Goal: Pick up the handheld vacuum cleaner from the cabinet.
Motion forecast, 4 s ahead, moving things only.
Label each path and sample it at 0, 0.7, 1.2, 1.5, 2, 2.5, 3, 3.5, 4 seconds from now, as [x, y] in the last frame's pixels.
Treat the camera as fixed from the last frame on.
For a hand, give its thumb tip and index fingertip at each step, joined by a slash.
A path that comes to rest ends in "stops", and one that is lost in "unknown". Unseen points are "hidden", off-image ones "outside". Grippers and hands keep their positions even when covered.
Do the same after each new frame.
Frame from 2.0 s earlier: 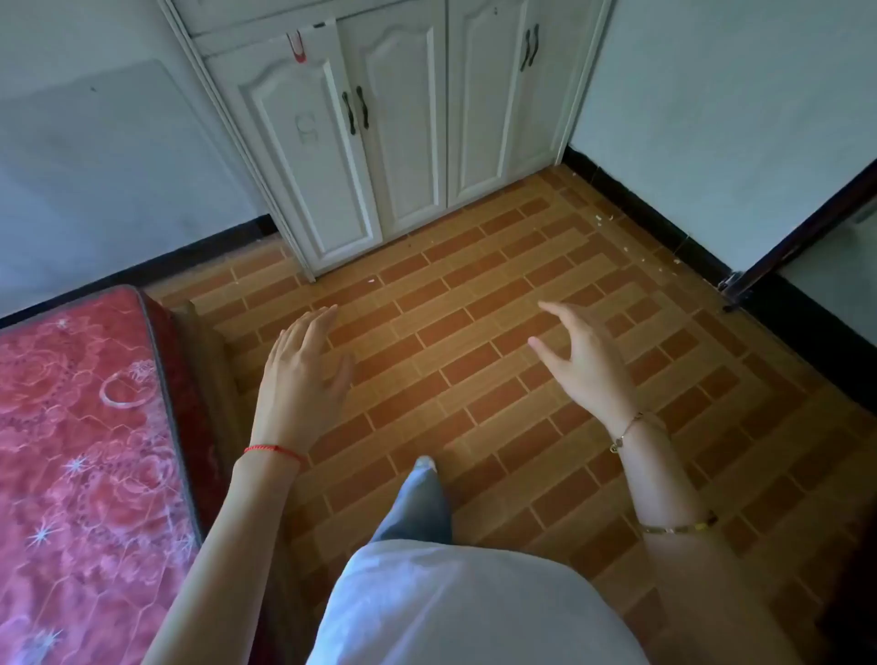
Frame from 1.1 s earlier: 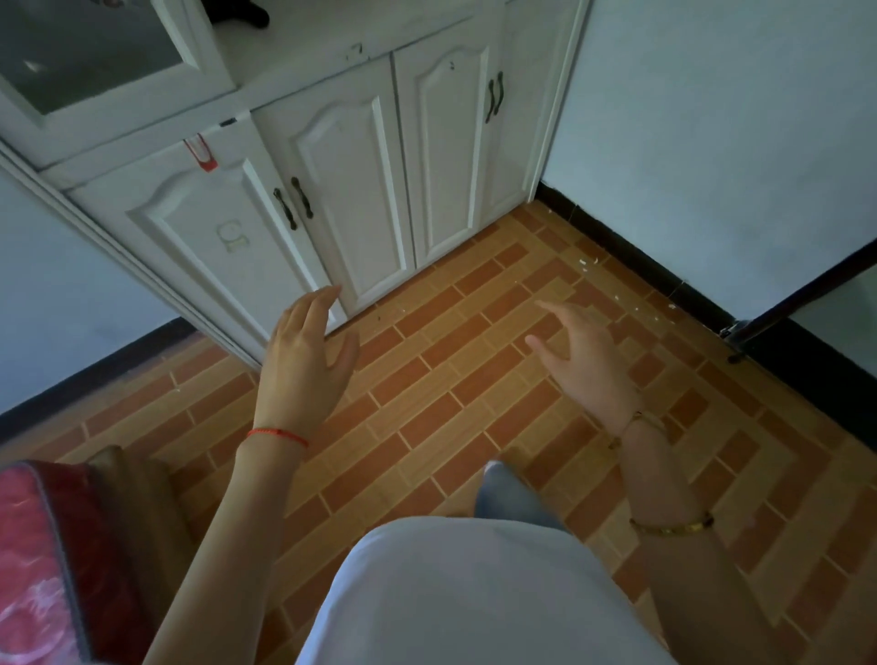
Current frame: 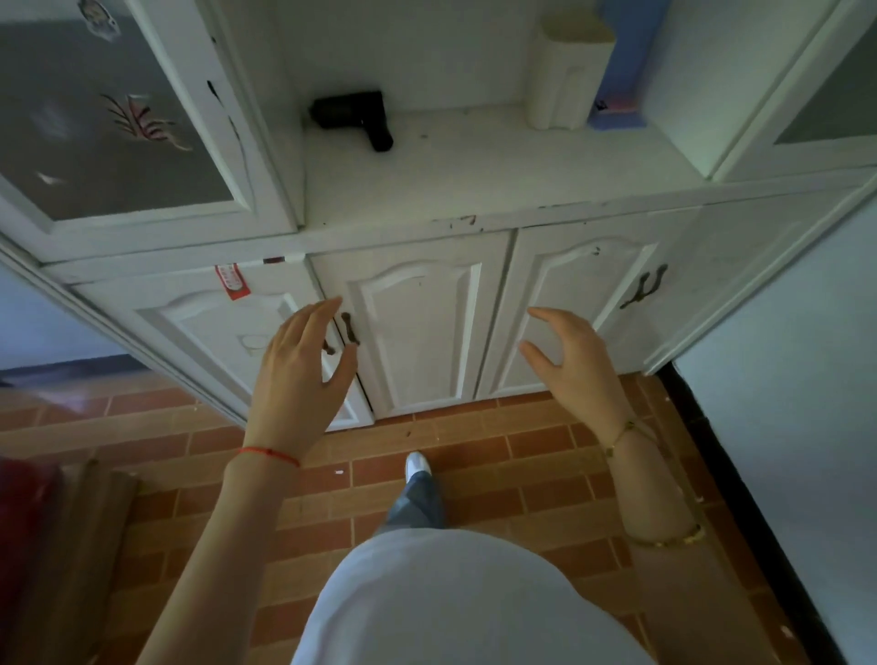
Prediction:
black handheld vacuum cleaner: [356, 114] [356, 114] [356, 114] [356, 114] [361, 113] [365, 114] [392, 124] [432, 135] [503, 168]
left hand: [350, 348]/[336, 303] [352, 177]/[339, 144] [352, 149]/[335, 121] [345, 128]/[328, 103] [336, 122]/[319, 92] [338, 119]/[316, 94] [358, 123]/[340, 102] [392, 133]/[379, 106] [454, 138]/[467, 153]
right hand: [522, 343]/[529, 309] [462, 186]/[466, 164] [439, 140]/[441, 124] [394, 112]/[401, 105] [365, 117]/[384, 123] [373, 114]/[393, 121] [407, 125]/[411, 134] [438, 144]/[431, 145] [497, 181]/[493, 179]

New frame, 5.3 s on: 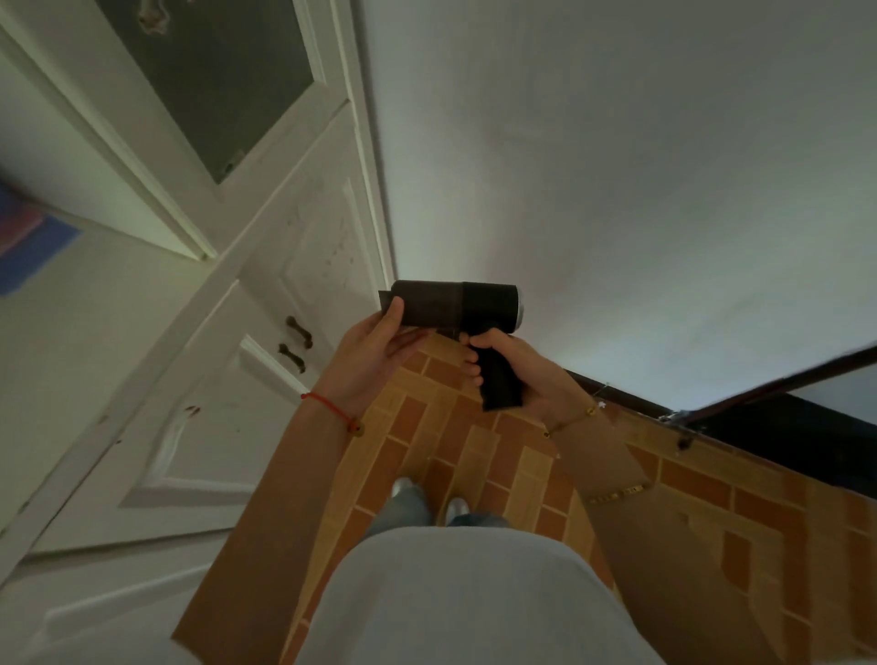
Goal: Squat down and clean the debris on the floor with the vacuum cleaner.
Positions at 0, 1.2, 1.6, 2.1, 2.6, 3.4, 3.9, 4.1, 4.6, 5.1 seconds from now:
black handheld vacuum cleaner: [469, 310] [461, 317] [445, 357] [440, 370] [441, 351] [432, 337] [440, 371] [438, 377] [429, 400] [441, 392]
left hand: [401, 303]/[424, 306] [426, 313]/[434, 314] [421, 353]/[427, 355] [418, 368]/[422, 368] [416, 376]/[408, 364] [419, 379]/[408, 364] [412, 386]/[407, 374] [405, 395]/[401, 383] stops
right hand: [463, 343]/[464, 347] [456, 332]/[457, 333] [442, 369]/[442, 369] [437, 381]/[437, 381] [438, 356]/[440, 360] [428, 343]/[434, 340] [434, 379]/[441, 368] [432, 384]/[440, 368] [424, 408]/[427, 393] [435, 399]/[444, 385]

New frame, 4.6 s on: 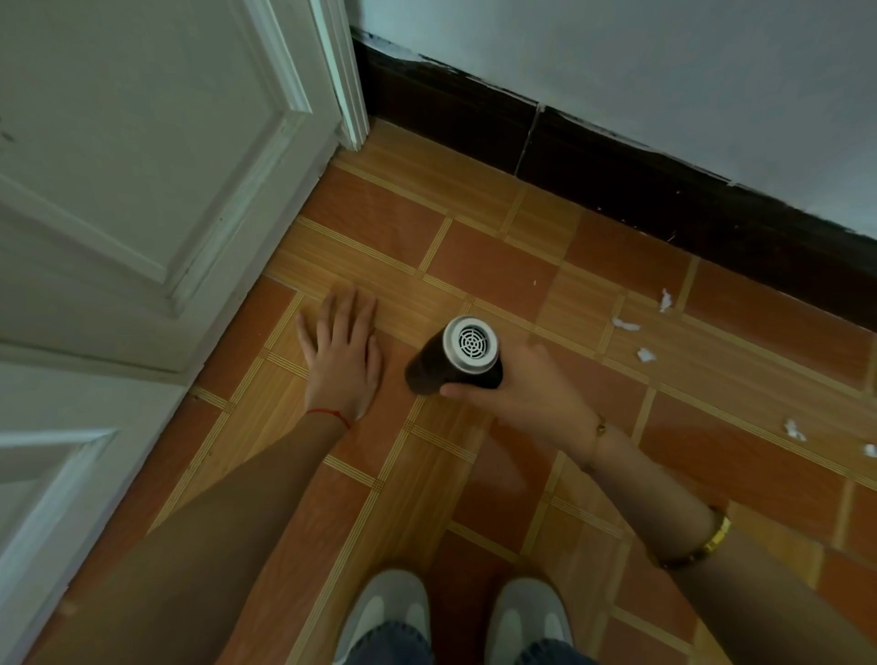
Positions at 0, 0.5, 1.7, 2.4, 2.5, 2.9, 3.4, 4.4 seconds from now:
black handheld vacuum cleaner: [458, 357] [503, 328] [590, 326] [708, 334] [688, 331] [686, 337] [739, 328] [716, 372]
left hand: [371, 334]/[367, 298] [375, 334]/[367, 304] [465, 340]/[459, 302] [552, 351]/[547, 316] stops
right hand: [440, 386]/[450, 330] [479, 351]/[509, 304] [567, 345]/[597, 312] [675, 346]/[715, 321] [658, 345]/[693, 320] [661, 352]/[689, 320] [708, 337]/[754, 312] [693, 386]/[717, 362]

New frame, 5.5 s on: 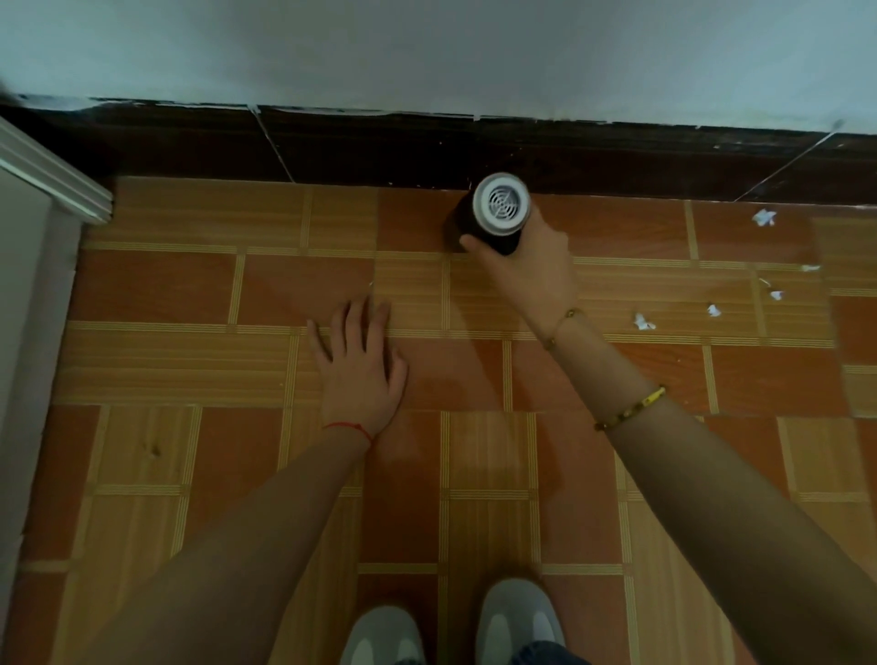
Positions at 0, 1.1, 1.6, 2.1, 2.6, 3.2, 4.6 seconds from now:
black handheld vacuum cleaner: [491, 217] [469, 226] [549, 270] [564, 345] [575, 365] [602, 248] [612, 273]
left hand: [393, 348]/[380, 306] [394, 348]/[381, 307] [396, 349]/[378, 309] [420, 356]/[411, 318] [465, 356]/[464, 314] [488, 347]/[477, 300] [495, 345]/[477, 300]
right hand: [462, 240]/[502, 199] [443, 253]/[478, 207] [522, 292]/[559, 253] [541, 374]/[570, 324] [552, 394]/[579, 344] [575, 267]/[613, 228] [590, 298]/[614, 254]

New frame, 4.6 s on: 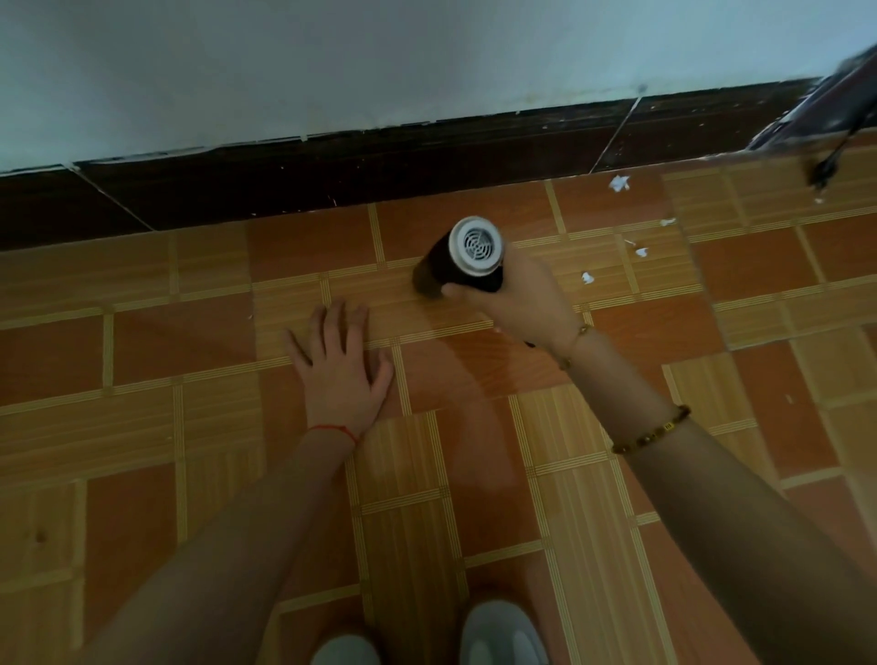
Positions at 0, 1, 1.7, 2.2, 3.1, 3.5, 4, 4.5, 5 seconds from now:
black handheld vacuum cleaner: [463, 259] [554, 299] [477, 294] [441, 195] [424, 218] [488, 216] [451, 288] [437, 275] [386, 233]
left hand: [383, 350]/[360, 310] [384, 352]/[360, 315] [376, 351]/[360, 310] [372, 352]/[358, 310] [373, 351]/[358, 310] [374, 352]/[358, 311] [371, 352]/[359, 310] [371, 351]/[359, 310] [304, 363]/[282, 329]
right hand: [444, 287]/[465, 241] [531, 329]/[553, 291] [456, 323]/[477, 278] [416, 221]/[450, 181] [404, 245]/[431, 201] [461, 240]/[498, 194] [435, 318]/[453, 274] [415, 302]/[438, 256] [362, 259]/[394, 210]

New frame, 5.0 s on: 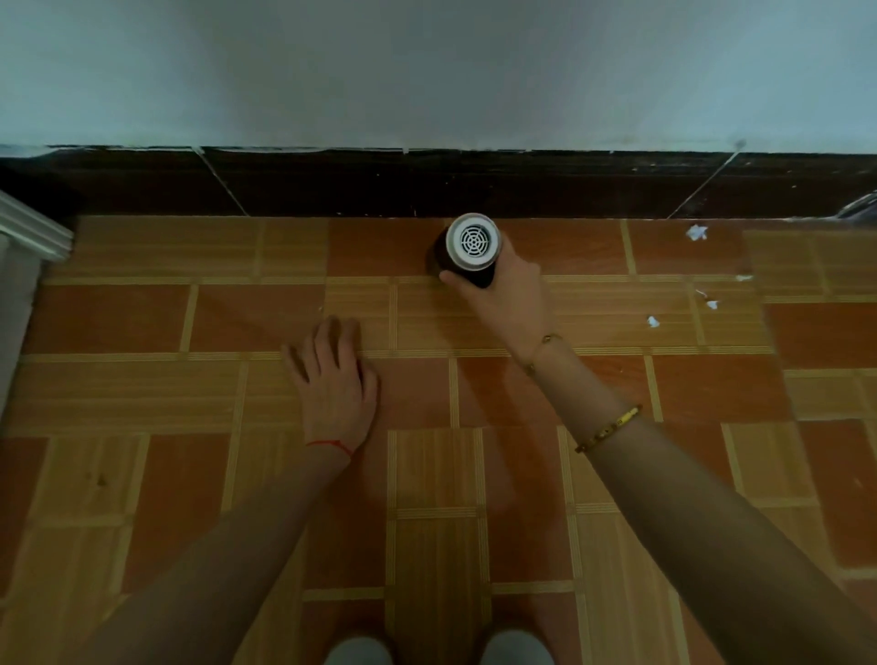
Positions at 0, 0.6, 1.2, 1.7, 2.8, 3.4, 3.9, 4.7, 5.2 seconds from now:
black handheld vacuum cleaner: [467, 251] [456, 227] [456, 274] [495, 337] [726, 360] [727, 334] [764, 321] [763, 308] [822, 285]
left hand: [364, 362]/[347, 326] [357, 364]/[344, 326] [360, 361]/[342, 329] [402, 362]/[391, 331] [555, 357]/[549, 319] stops
right hand: [442, 272]/[477, 230] [428, 247]/[468, 211] [435, 299]/[463, 253] [476, 367]/[491, 325] [694, 367]/[739, 349] [692, 338]/[739, 320] [727, 327]/[782, 310] [729, 314]/[774, 301] [782, 285]/[841, 286]

